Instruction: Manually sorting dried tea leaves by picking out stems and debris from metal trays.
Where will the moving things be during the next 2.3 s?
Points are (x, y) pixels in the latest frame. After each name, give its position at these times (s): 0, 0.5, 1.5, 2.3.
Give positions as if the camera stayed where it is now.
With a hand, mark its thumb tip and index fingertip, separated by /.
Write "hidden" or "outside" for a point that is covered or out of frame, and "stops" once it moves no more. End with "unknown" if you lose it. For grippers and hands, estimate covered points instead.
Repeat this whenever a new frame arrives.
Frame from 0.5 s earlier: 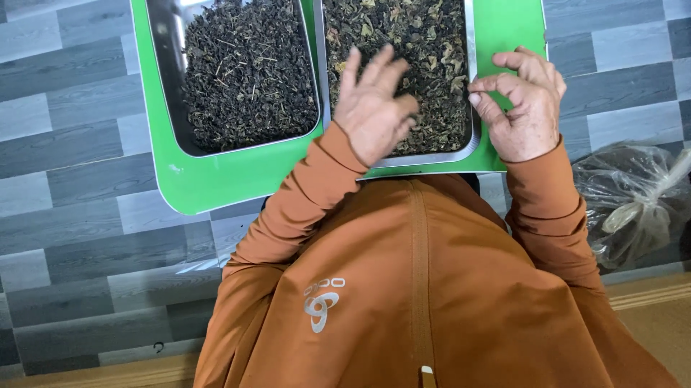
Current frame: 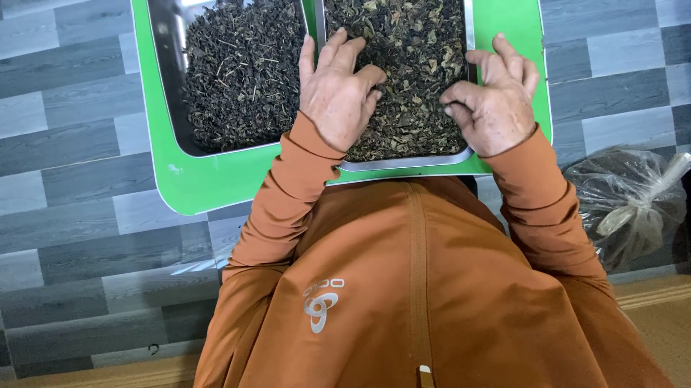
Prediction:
left hand: (368, 93)/(377, 77) (406, 146)/(418, 154) (386, 117)/(392, 120) (393, 119)/(395, 116)
right hand: (455, 109)/(446, 101) (451, 105)/(447, 90) (434, 118)/(438, 107) (438, 128)/(432, 122)

